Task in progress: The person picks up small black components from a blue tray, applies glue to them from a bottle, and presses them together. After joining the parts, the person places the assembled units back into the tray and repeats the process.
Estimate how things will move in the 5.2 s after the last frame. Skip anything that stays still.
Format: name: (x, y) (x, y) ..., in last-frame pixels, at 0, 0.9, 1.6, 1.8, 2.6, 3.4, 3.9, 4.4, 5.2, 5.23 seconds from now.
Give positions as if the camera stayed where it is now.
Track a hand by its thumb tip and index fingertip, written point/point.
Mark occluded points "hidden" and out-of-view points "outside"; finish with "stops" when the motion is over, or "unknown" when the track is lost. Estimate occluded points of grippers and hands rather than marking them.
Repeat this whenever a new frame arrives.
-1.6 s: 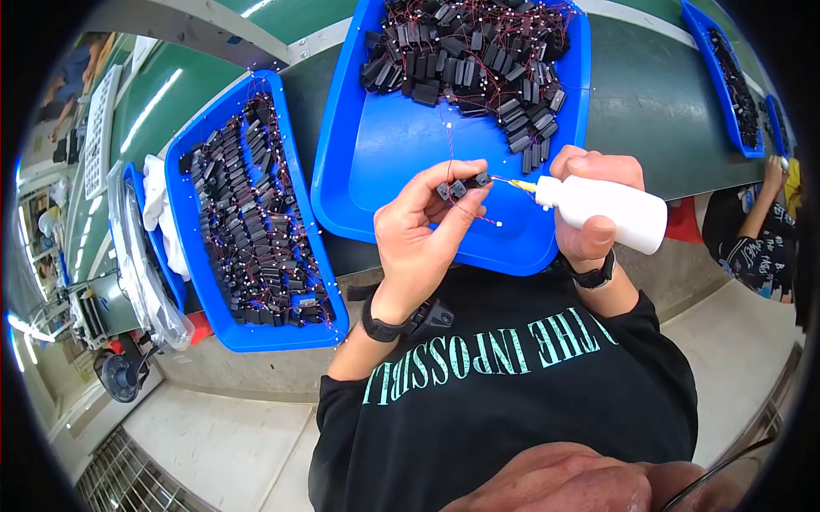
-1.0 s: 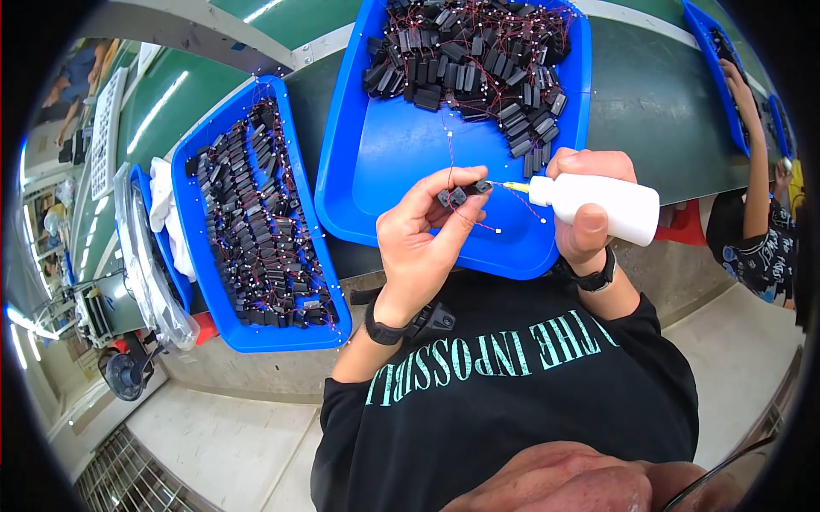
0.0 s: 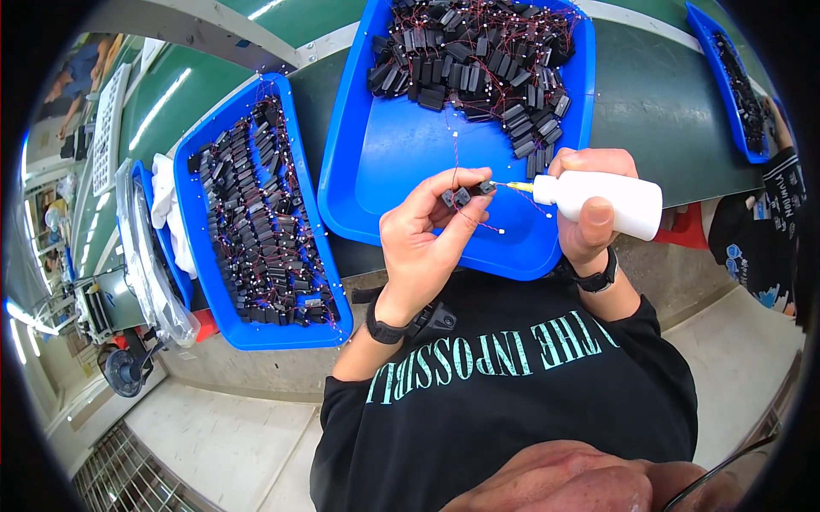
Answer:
white glue bottle with yellow needle tip: (605, 202) (597, 212) (590, 211) (592, 215) (591, 216) (615, 269) (585, 250) (586, 244) (612, 243) (613, 238)
right hand: (590, 211)/(566, 159) (588, 224)/(566, 162) (574, 221)/(548, 166) (574, 228)/(548, 170) (569, 229)/(548, 172) (612, 322)/(592, 227) (548, 273)/(548, 193) (553, 260)/(552, 190) (593, 339)/(615, 227) (588, 314)/(612, 202)

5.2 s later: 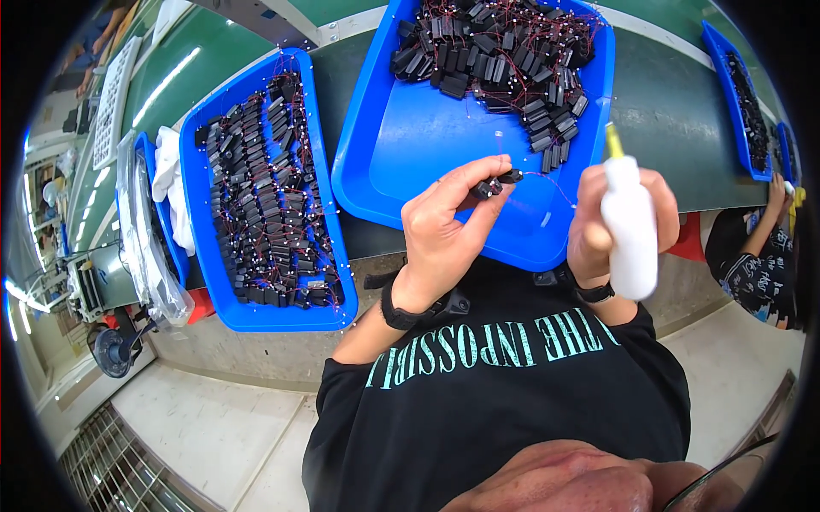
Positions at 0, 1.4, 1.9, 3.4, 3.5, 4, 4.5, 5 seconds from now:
white glue bottle with yellow needle tip: (630, 230) (621, 209) (650, 173) (622, 146) (627, 151) (684, 188) stops
left hand: (502, 188)/(502, 159) (498, 193)/(514, 167) (487, 201)/(485, 173) (193, 166)/(174, 152) (174, 157)/(155, 144) (510, 144)/(512, 126) (529, 167)/(533, 144) (534, 166)/(532, 156)
right hand: (605, 302)/(631, 196) (607, 215)/(584, 168) (668, 164)/(629, 133) (633, 134)/(591, 118) (642, 140)/(599, 120) (707, 186)/(664, 149) (698, 179)/(655, 144) (701, 185)/(657, 150)

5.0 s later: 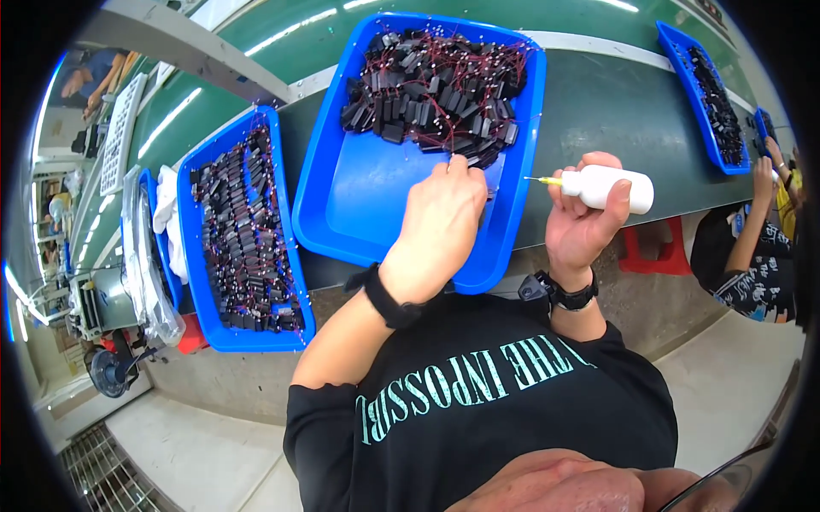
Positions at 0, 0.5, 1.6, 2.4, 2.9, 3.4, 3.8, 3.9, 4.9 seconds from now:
white glue bottle with yellow needle tip: (611, 189) (569, 195) (527, 170) (532, 236) (521, 232) (517, 225) (513, 222) stops
bunch of black components with red wires: hidden (423, 191) (404, 199) (392, 202) stops
left hand: (471, 197)/(468, 187) (426, 208)/(418, 176) (403, 202)/(388, 154) (442, 225)/(447, 191) (443, 231)/(446, 188) (450, 228)/(421, 160) stops
right hand: (634, 182)/(585, 159) (576, 189)/(538, 159) (514, 168)/(496, 157) (521, 267)/(517, 194) (499, 254)/(495, 194) (485, 231)/(496, 189) (481, 225)/(485, 189) (482, 224)/(486, 188) (485, 217)/(484, 190)

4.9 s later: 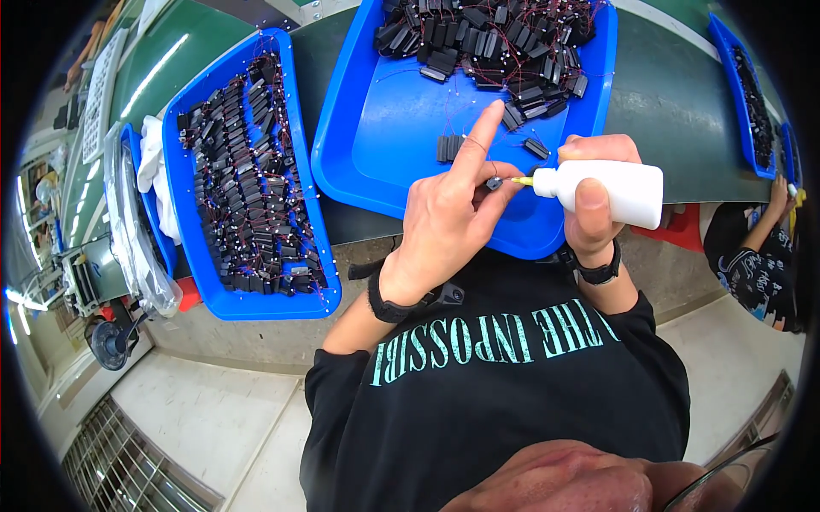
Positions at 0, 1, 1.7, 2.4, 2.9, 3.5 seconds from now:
white glue bottle with yellow needle tip: (606, 192) (631, 188) (634, 171) (631, 151) (626, 157) (633, 156)
left hand: (510, 187)/(490, 103) (458, 161)/(424, 144) (417, 152)/(406, 136) (185, 158)/(178, 156) (177, 172)/(172, 162) (455, 163)/(440, 142)
right hand: (575, 185)/(568, 149) (622, 194)/(596, 138) (635, 178)/(602, 130) (638, 149)/(600, 116) (637, 161)/(595, 117) (644, 156)/(598, 115)

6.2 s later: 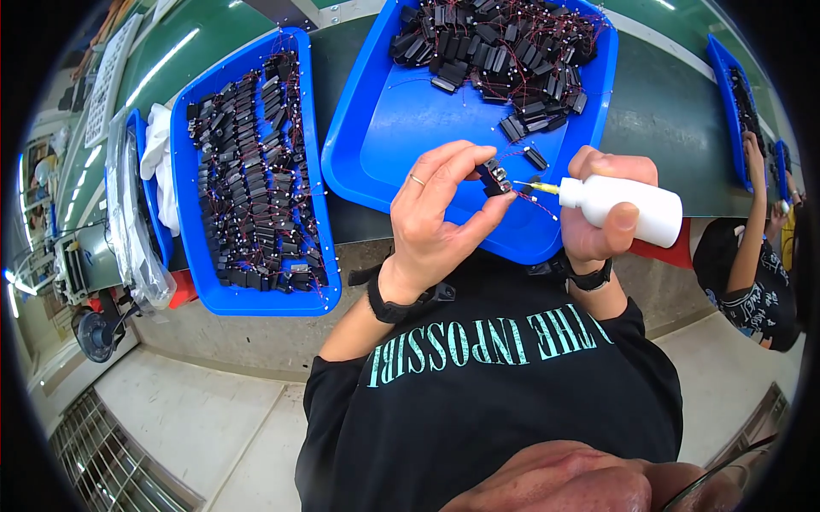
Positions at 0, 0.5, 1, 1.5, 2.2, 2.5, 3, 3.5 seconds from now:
white glue bottle with yellow needle tip: (628, 209) (616, 198) (614, 195) stops
left hand: (497, 192)/(488, 148) (504, 195)/(491, 152) (504, 196)/(491, 154) (498, 194)/(492, 153) (501, 198)/(499, 157) stops
right hand: (614, 206)/(593, 159) (605, 199)/(588, 155) (602, 194)/(584, 152) stops

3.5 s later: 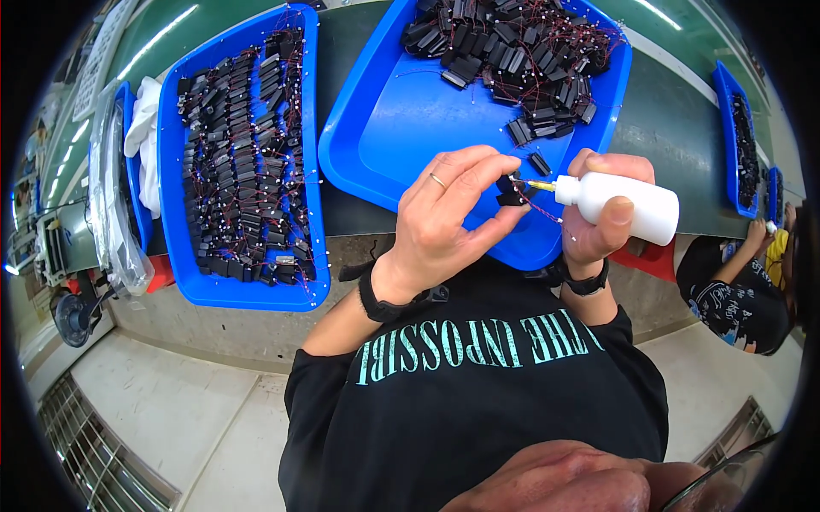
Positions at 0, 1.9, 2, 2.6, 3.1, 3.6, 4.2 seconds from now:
white glue bottle with yellow needle tip: (624, 205) (656, 202) (659, 201) (676, 208) (668, 198) (668, 205) (664, 179)
small black wired component: (539, 164) (539, 164) (539, 164) (523, 157) (509, 152) hidden hidden
left hand: (507, 201)/(511, 161) (445, 164)/(446, 142) (457, 155)/(459, 136) (507, 183)/(512, 179) (500, 154)/(483, 146) (518, 209)/(498, 214) (486, 189)/(478, 186)
right hand: (616, 204)/(600, 159) (669, 205)/(633, 158) (676, 205)/(639, 160) (698, 209)/(661, 172) (689, 199)/(646, 157) (689, 203)/(648, 160) (681, 177)/(642, 140)

